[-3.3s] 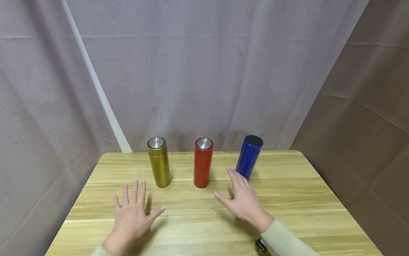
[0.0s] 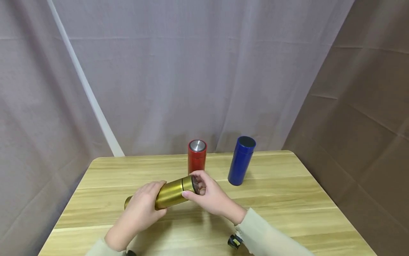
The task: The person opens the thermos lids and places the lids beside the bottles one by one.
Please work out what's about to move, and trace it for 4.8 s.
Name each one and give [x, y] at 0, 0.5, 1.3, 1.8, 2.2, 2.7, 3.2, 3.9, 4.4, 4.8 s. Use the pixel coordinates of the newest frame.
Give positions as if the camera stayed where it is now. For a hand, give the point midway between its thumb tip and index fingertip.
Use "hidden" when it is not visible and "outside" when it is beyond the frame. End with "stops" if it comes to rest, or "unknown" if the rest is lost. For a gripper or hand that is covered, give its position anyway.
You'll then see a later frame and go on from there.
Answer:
gold thermos lid: [190, 186] [196, 187] [196, 190] [198, 191] [196, 190] [195, 187] [192, 193] stops
left hand: [174, 194] [177, 192] [177, 193] [178, 192] [179, 199] [183, 196] [178, 196] [178, 190] stops
right hand: [194, 182] [201, 180] [200, 187] [201, 188] [200, 187] [201, 184] [195, 192] [200, 187] [199, 191] [201, 186]

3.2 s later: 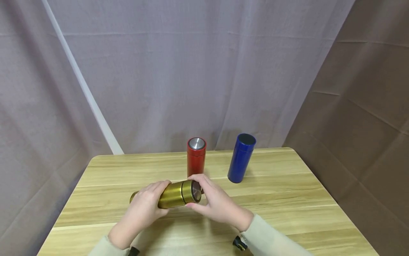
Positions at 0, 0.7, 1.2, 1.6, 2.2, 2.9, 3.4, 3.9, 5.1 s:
right hand: [194, 191] [200, 186] [199, 190] [200, 185] [200, 186] [200, 185] [203, 185] [199, 190] [202, 188]

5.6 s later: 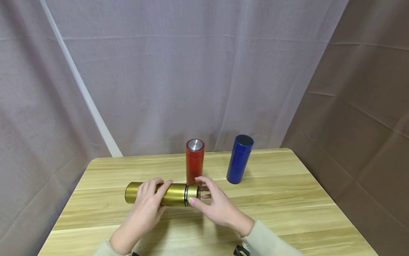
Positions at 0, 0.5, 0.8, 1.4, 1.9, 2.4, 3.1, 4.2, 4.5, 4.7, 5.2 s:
gold thermos bottle: [155, 193] [156, 195] [153, 194] [147, 174] [148, 166] stops
gold thermos lid: [192, 196] [194, 202] [197, 198] [188, 200] [175, 199] [170, 206] stops
left hand: [176, 193] [176, 195] [171, 193] [157, 169] [158, 162] [158, 163] [158, 163] [159, 181] [170, 182] [178, 179] [195, 169]
right hand: [199, 189] [196, 202] [200, 198] [190, 197] [179, 197] [177, 206] [178, 206] [204, 190] [211, 183] [213, 176] [208, 158]

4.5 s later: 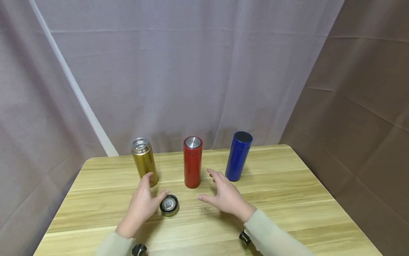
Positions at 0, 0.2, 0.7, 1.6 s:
left hand: [168, 181] [175, 178] [193, 168] [200, 164]
right hand: [210, 181] [211, 175] [206, 156] [200, 147]

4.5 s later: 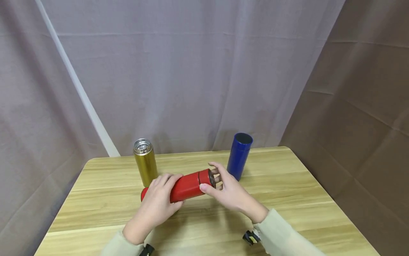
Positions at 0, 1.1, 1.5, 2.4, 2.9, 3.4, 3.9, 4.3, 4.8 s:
right hand: [211, 174] [206, 187] [208, 177] [207, 181] [207, 181] [208, 180] [206, 182] [207, 176] [205, 181]

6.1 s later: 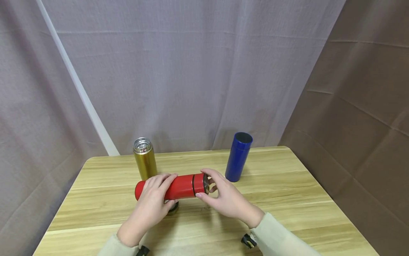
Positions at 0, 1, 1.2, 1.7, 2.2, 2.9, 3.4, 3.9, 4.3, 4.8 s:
red thermos bottle: [165, 188] [164, 189] [164, 189] [164, 190] [164, 191] [167, 180] [177, 167] [183, 164] stops
red thermos lid: [201, 184] [201, 186] [200, 187] [201, 191] [202, 192] [209, 187] [210, 187] [204, 191] [202, 193] [201, 197]
left hand: [184, 187] [184, 188] [183, 188] [183, 190] [184, 190] [178, 180] [186, 169] [191, 161] stops
right hand: [205, 181] [206, 184] [206, 185] [205, 188] [206, 192] [215, 186] [214, 186] [209, 189] [206, 190] [206, 196]

